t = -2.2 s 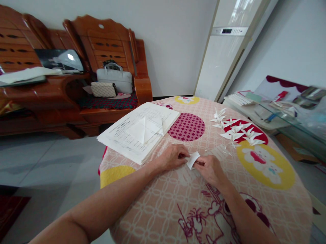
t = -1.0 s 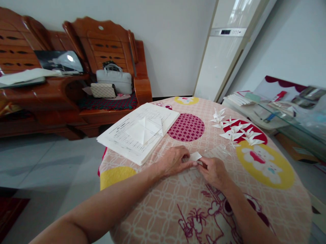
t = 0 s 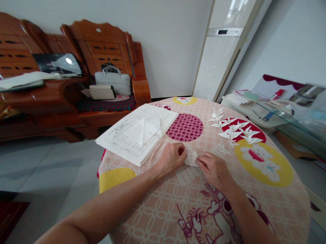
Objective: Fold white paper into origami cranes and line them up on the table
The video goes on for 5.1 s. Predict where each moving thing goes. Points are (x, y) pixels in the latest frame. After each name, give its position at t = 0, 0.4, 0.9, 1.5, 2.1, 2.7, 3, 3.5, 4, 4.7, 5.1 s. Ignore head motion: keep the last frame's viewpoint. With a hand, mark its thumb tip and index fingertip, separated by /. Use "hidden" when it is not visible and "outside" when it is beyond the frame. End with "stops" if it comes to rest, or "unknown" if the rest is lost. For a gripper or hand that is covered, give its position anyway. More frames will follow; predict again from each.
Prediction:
left hand: (185, 151)/(182, 157) (184, 153)/(182, 157) (183, 153)/(181, 156) (185, 148)/(182, 155) (184, 148)/(188, 148) (187, 153)/(188, 152) (188, 153)/(190, 151) (186, 153)/(189, 153) (187, 153)/(189, 154) (188, 161)/(192, 158) (190, 163)/(194, 158)
right hand: (198, 160)/(197, 164) (192, 163)/(189, 162) (189, 162)/(190, 155) (195, 160)/(194, 165) (196, 162)/(194, 166) (196, 163)/(194, 162) (195, 163)/(193, 161) (195, 164)/(193, 164) (195, 164)/(190, 164) (198, 166)/(194, 169) (204, 164)/(194, 165)

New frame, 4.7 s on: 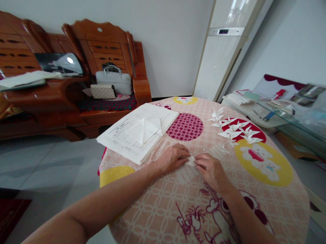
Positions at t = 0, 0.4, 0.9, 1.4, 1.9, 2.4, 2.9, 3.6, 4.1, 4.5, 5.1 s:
small white folded origami paper: (191, 161) (193, 162) (194, 162) (191, 162) (186, 159) (183, 155) (183, 156) (184, 157) stops
left hand: (188, 160)/(192, 157) (190, 162)/(193, 157) (189, 163)/(194, 157) (188, 162)/(193, 157) (182, 155)/(187, 156) (175, 146)/(180, 145) (176, 148)/(179, 149) (178, 150)/(182, 151) (179, 150)/(184, 152) (178, 147)/(181, 150) (178, 149)/(181, 151)
right hand: (197, 165)/(193, 168) (203, 163)/(193, 164) (204, 164)/(196, 165) (197, 163)/(191, 164) (196, 165)/(185, 163) (196, 166)/(185, 162) (197, 166)/(184, 162) (196, 166)/(184, 163) (197, 164)/(184, 157) stops

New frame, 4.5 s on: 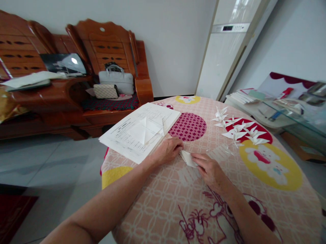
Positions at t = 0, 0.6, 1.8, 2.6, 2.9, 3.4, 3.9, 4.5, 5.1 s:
small white folded origami paper: (188, 159) (188, 159) (194, 163) (192, 163) (190, 162) (187, 159) stops
left hand: (180, 148)/(183, 151) (181, 149)/(183, 151) (190, 164)/(193, 160) (189, 156)/(188, 157) (187, 156)/(188, 157) (182, 154)/(187, 151) (178, 152)/(183, 153) (183, 156)/(182, 152) (175, 150)/(183, 149)
right hand: (200, 166)/(188, 160) (201, 167)/(187, 159) (206, 165)/(194, 166) (205, 165)/(192, 167) (199, 166)/(188, 166) (198, 170)/(186, 168) stops

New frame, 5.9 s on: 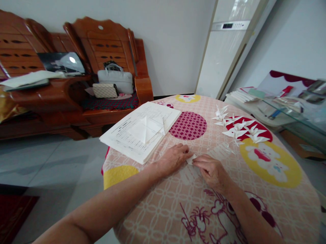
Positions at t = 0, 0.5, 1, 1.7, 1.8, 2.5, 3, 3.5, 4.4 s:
small white folded origami paper: (191, 159) (193, 159) (191, 148) (193, 157) (192, 157) (189, 161) (189, 162) (189, 162) (191, 165)
left hand: (187, 159)/(193, 157) (183, 157)/(185, 160) (191, 149)/(190, 142) (195, 157)/(194, 159) (196, 157)/(194, 158) (196, 160)/(193, 160) (193, 161)/(192, 163) (193, 160)/(192, 169) (196, 156)/(190, 160)
right hand: (201, 168)/(191, 169) (203, 159)/(200, 156) (204, 155)/(203, 148) (201, 158)/(199, 157) (200, 159)/(198, 158) (197, 161)/(195, 164) (196, 160)/(195, 164) (195, 161)/(195, 165) (196, 163)/(200, 168)

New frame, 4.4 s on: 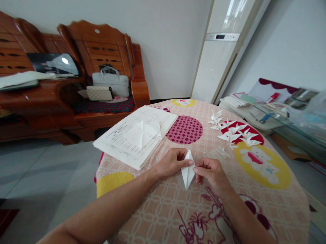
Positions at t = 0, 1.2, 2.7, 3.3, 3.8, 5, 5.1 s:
small white folded origami paper: (188, 169) (187, 175) (187, 178) (188, 178) (185, 172) (188, 164) (190, 160)
left hand: (193, 161)/(188, 165) (192, 159)/(186, 163) (189, 157)/(186, 161) (189, 156)/(186, 159) (190, 155)/(183, 159) (186, 145)/(185, 155) (189, 149)/(189, 154)

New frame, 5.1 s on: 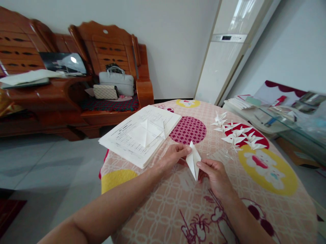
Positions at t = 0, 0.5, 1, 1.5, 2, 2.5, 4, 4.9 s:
small white folded origami paper: (194, 161) (197, 160) (196, 167) (195, 167) (196, 167) (200, 169) stops
left hand: (193, 150)/(193, 155) (193, 155)/(191, 165) (186, 163)/(193, 159) (191, 169)/(195, 171) (192, 171)/(193, 172) (193, 172)/(198, 173) (194, 175)/(200, 177) (194, 175)/(200, 176)
right hand: (197, 163)/(197, 171) (201, 159)/(199, 163) (205, 162)/(204, 166) (199, 173)/(196, 175) (200, 173)/(198, 177) (213, 172)/(209, 174) (210, 171)/(210, 174) (215, 173)/(213, 174)

